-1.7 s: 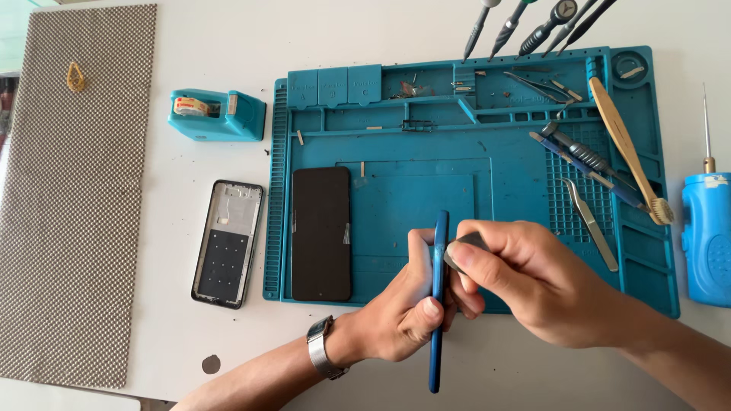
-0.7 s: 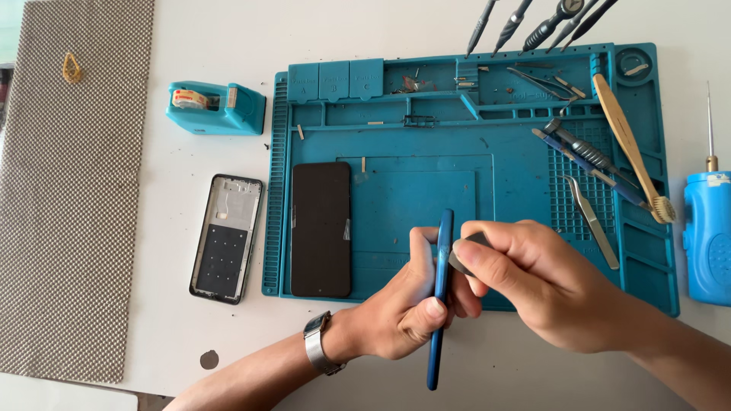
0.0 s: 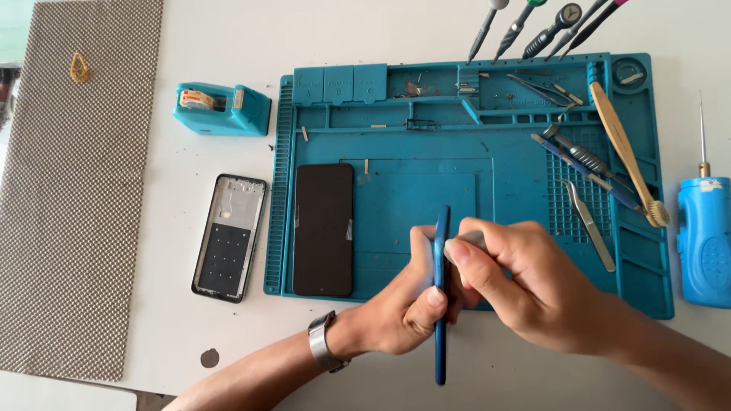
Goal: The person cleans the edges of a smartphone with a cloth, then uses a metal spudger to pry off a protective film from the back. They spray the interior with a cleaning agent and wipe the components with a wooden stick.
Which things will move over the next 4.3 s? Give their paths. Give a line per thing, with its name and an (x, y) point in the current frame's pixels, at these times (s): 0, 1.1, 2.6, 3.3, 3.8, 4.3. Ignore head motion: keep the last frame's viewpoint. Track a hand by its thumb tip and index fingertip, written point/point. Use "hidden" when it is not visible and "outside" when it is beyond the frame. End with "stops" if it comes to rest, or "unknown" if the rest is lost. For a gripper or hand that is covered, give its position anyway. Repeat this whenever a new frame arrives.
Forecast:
blue smartphone with black screen: (441, 293) (430, 233) (447, 218) (445, 218) (435, 228) (440, 229)
left hand: (438, 306)/(450, 242) (400, 269)/(383, 173) (394, 250)/(404, 195) (391, 251)/(403, 195) (386, 260)/(399, 198) (387, 260)/(401, 196)
right hand: (455, 256)/(474, 287) (467, 190)/(492, 208) (498, 252)/(488, 243) (492, 253)/(496, 258) (497, 264)/(480, 249) (490, 255)/(473, 248)

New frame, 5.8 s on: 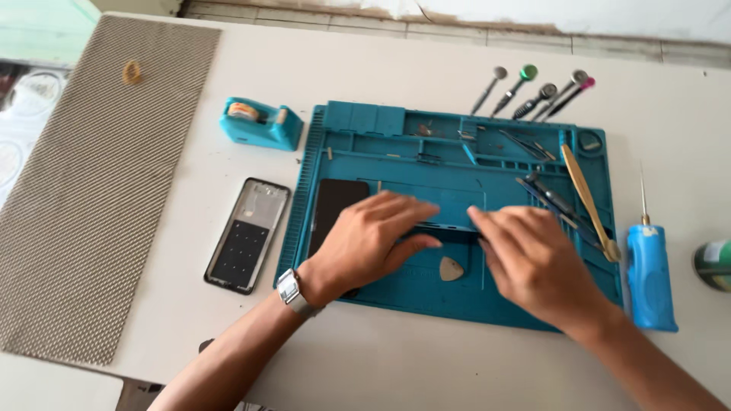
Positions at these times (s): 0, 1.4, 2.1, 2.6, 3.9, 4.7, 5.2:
blue smartphone with black screen: (450, 231) (455, 198) (456, 189) stops
phone back cover with circuit and battery design: (248, 235) (336, 185) (385, 254) (385, 220) (378, 218) (437, 218) (437, 215)
left hand: (437, 244)/(436, 210) (274, 182)/(375, 198) (366, 200)/(405, 279) (317, 185)/(387, 171) (324, 178)/(401, 175) (342, 223)/(404, 182) (331, 197)/(400, 176)
right hand: (481, 243)/(473, 210) (443, 235)/(459, 174) (430, 322)/(418, 214) (396, 266)/(410, 207) (411, 257)/(408, 247) (506, 180)/(478, 199) (541, 157)/(474, 196)

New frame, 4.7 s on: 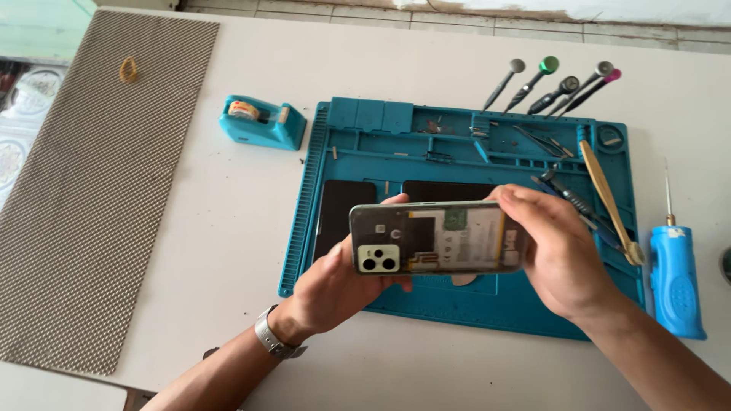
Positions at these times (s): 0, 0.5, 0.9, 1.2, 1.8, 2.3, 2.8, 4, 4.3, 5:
phone back cover with circuit and battery design: (437, 239) (430, 236) (432, 237) (438, 241) (440, 245) (436, 244) (353, 240) (399, 249) (464, 258) (540, 226)
triangular metal pry pick: (463, 279) (463, 279) (463, 279) (463, 279) (463, 279) (463, 279) (463, 279) hidden hidden (474, 288)
left hand: (335, 252)/(400, 200) (322, 222)/(396, 193) (319, 222)/(396, 195) (318, 226)/(397, 196) (323, 231)/(398, 204) (310, 225)/(396, 202) (321, 234)/(373, 193) (361, 230)/(395, 202) (444, 303)/(457, 223) (478, 302)/(482, 271)
right hand: (510, 193)/(481, 214) (547, 167)/(476, 210) (542, 168)/(476, 213) (535, 169)/(475, 217) (529, 176)/(472, 221) (488, 203)/(468, 224) (457, 262)/(462, 218) (461, 262)/(445, 227) (502, 285)/(493, 236) (603, 193)/(568, 197)

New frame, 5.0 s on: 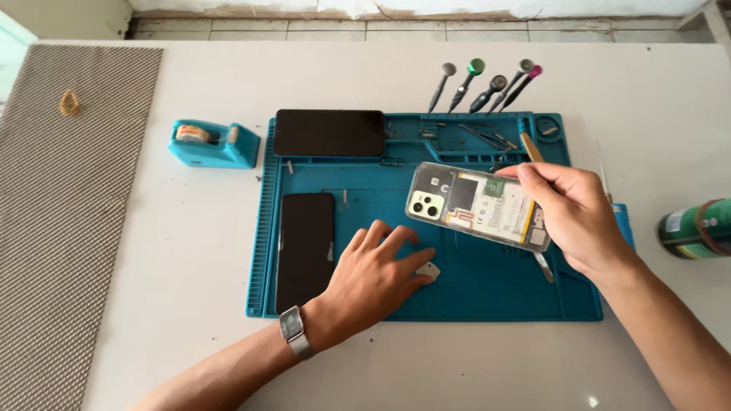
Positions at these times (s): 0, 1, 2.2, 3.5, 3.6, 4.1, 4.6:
phone back cover with circuit and battery design: (480, 207) (420, 266) (416, 239) stops
triangular metal pry pick: (428, 272) (294, 174) stops
curved metal tweezers: (541, 263) (541, 263) (480, 208) (453, 228) (454, 228) (453, 223) (461, 210)
left hand: (429, 283)/(431, 254) (391, 294)/(397, 213) (432, 334)/(435, 266) (434, 331)/(435, 258) unknown
right hand: (524, 170)/(498, 178) (453, 252)/(442, 238) (483, 227)/(483, 211) (459, 243)/(468, 244) (459, 244)/(468, 245) (459, 236)/(469, 241) (478, 225)/(472, 209)

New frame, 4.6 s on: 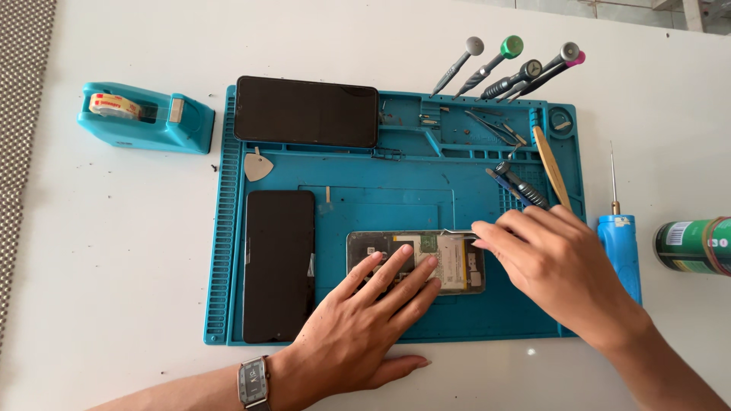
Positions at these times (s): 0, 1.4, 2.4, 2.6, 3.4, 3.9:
right hand: (486, 247)/(481, 228) (496, 234)/(473, 222) (508, 234)/(471, 218) (501, 235)/(470, 220) (499, 233)/(471, 222) (493, 231)/(474, 222)

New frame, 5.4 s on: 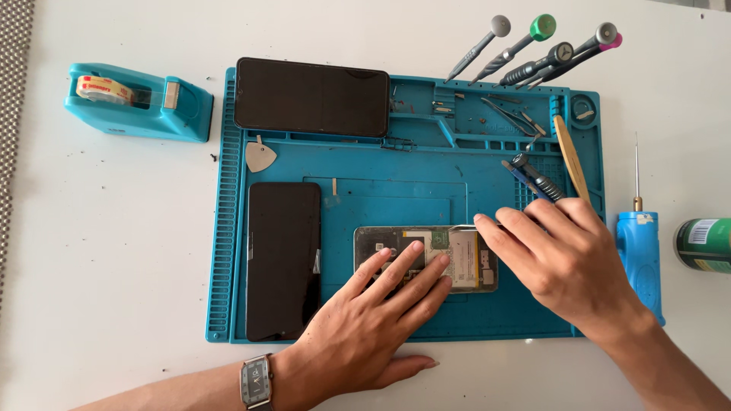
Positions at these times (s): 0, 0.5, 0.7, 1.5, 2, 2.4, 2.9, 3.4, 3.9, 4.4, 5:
phone back cover with circuit and battery design: (426, 259) (426, 259) (426, 259) (426, 259) (426, 259) (426, 259) (426, 259) (426, 259) (426, 259) (426, 259) (438, 277)
curved metal tweezers: (476, 227) (478, 226) (481, 225) (480, 226) (489, 231) (475, 247) (470, 242) (467, 242) (485, 212) (453, 235) (489, 229)
left hand: (438, 367)/(444, 284) (439, 368)/(444, 284) (439, 369)/(445, 285) (438, 369)/(445, 285) (437, 368)/(445, 285) (438, 368)/(446, 285) (438, 369)/(445, 284) (438, 367)/(445, 284) (437, 367)/(444, 285) (437, 369)/(445, 284) (423, 328)/(410, 257)
right hand: (506, 234)/(485, 220) (508, 227)/(491, 221) (518, 224)/(498, 217) (505, 227)/(491, 219) (500, 241)/(503, 231) (481, 254)/(490, 250) (480, 250)/(491, 255) (474, 248)/(486, 256) (485, 226)/(488, 217) (468, 222)/(461, 222) (465, 246)/(467, 241)

